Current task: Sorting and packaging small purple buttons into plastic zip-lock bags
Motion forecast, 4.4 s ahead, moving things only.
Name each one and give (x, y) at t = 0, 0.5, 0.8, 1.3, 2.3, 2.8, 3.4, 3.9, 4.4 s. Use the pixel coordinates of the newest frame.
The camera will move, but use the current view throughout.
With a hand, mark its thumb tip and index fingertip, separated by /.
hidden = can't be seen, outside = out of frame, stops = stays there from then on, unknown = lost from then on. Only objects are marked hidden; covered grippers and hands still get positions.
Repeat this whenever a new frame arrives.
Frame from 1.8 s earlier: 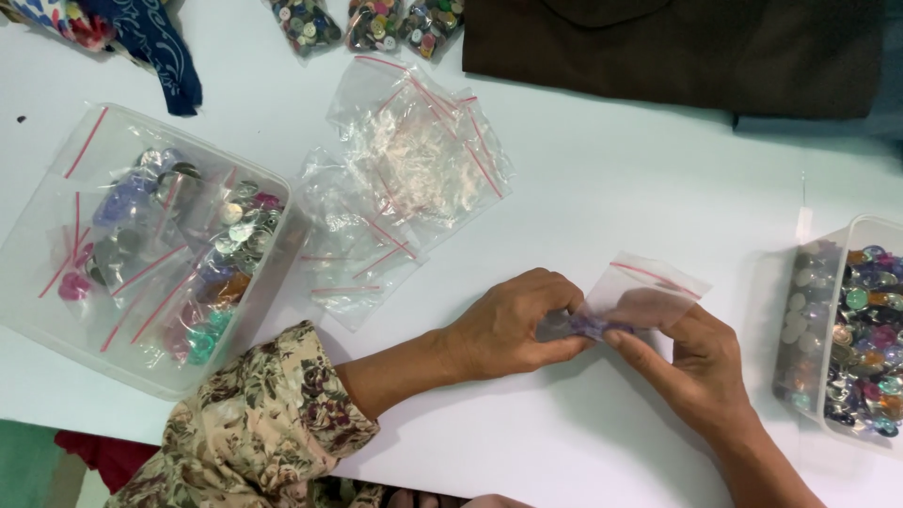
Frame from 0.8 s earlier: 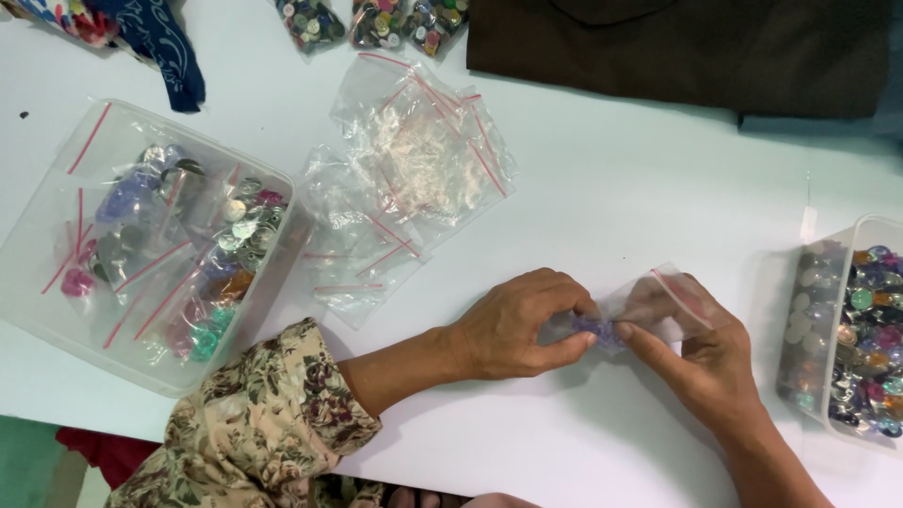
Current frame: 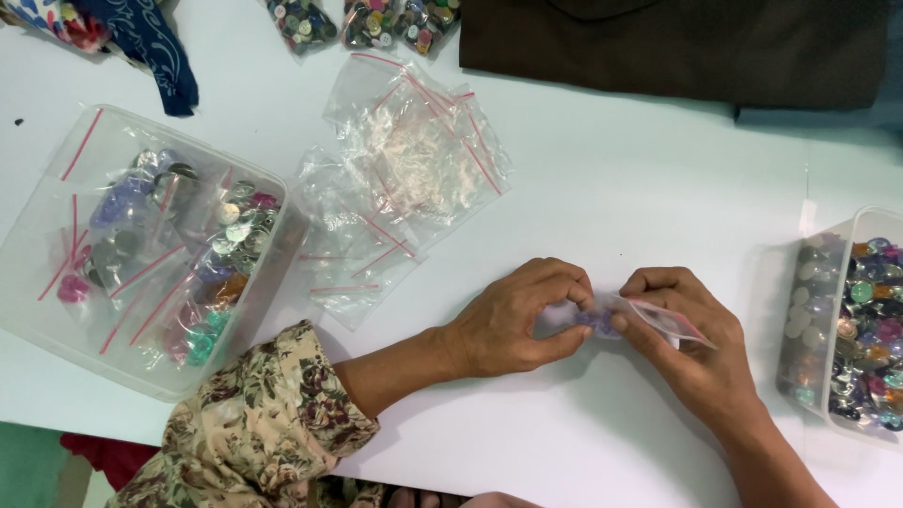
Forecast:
small zip-lock bag of purple buttons: (632, 317) (634, 324) (636, 314) (624, 305) (617, 306) (609, 293) (610, 291) (607, 298) (606, 304)
left hand: (586, 333)/(588, 309) (589, 339)/(588, 318) (589, 345)/(587, 326) (578, 313)/(575, 308) (588, 320)/(582, 314) (585, 321)/(578, 310) (588, 322)/(586, 320) (586, 328)/(584, 323) (584, 328)/(565, 325)
right hand: (617, 323)/(617, 317) (624, 327)/(613, 305) (637, 308)/(620, 317) (614, 317)/(615, 302) (617, 324)/(606, 314) (611, 323)/(600, 315) (604, 325)/(598, 318) (604, 324)/(595, 318) (612, 321)/(602, 315)

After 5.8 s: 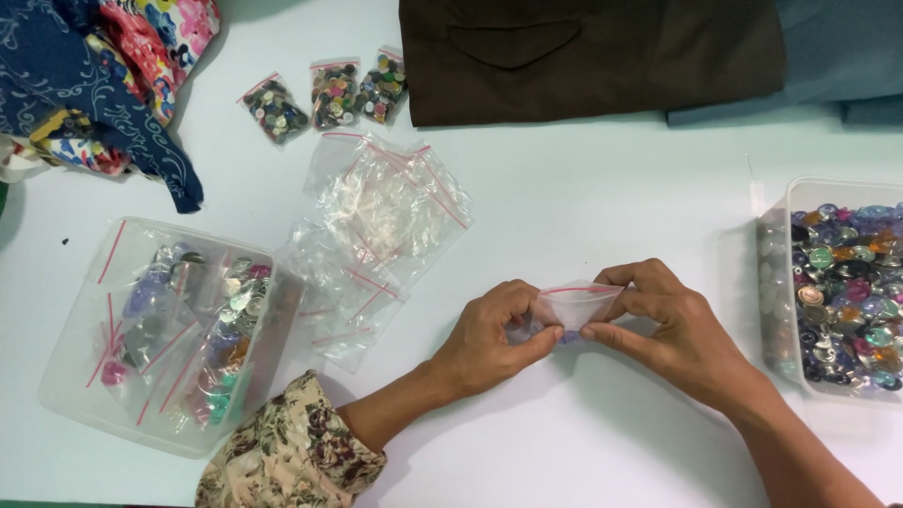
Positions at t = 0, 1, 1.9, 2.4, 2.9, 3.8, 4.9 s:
small zip-lock bag of purple buttons: (574, 312) (588, 305) (572, 317) (573, 320) (559, 327) (548, 313) (577, 306)
left hand: (555, 334)/(554, 328) (548, 315)/(569, 314) (560, 333)/(552, 329) (559, 332)/(554, 326) (555, 319)/(550, 307) (539, 304)/(536, 301) (552, 319)/(556, 313)
right hand: (592, 338)/(595, 328) (596, 341)/(593, 329) (581, 329)/(577, 323) (592, 311)/(588, 300) (570, 331)/(565, 314) (552, 325)/(553, 329) (593, 312)/(585, 311)

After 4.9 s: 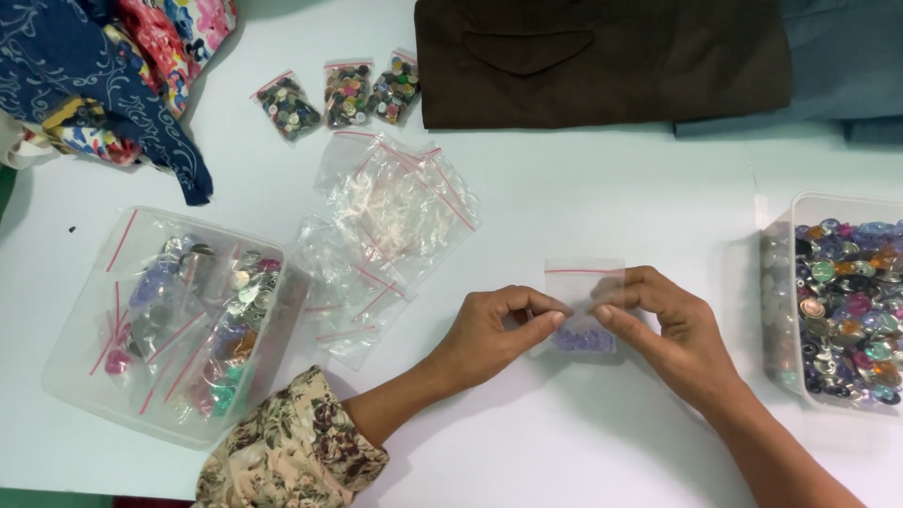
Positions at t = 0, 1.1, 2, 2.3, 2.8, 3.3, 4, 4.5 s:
small zip-lock bag of purple buttons: (584, 309) (570, 328) (572, 338) (574, 340) (578, 343) (581, 345) (583, 344) (553, 339)
right hand: (600, 315)/(592, 314) (589, 330)/(584, 318) (596, 322)/(589, 312) (592, 328)/(586, 320) (590, 334)/(583, 323) (593, 334)/(585, 325) (600, 333)/(596, 323) (574, 351)/(582, 343)

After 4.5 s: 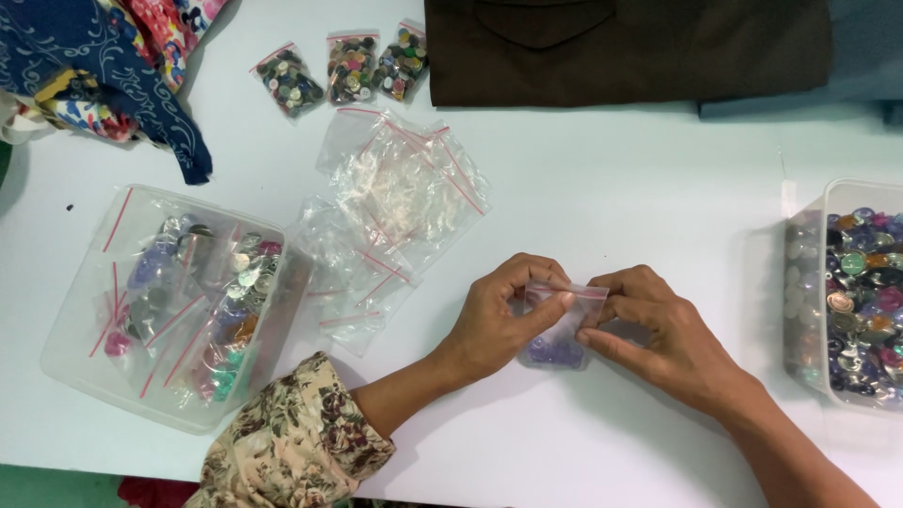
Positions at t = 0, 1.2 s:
small zip-lock bag of purple buttons: (560, 326) (581, 297)
right hand: (582, 339)/(590, 331) (615, 312)/(603, 301)

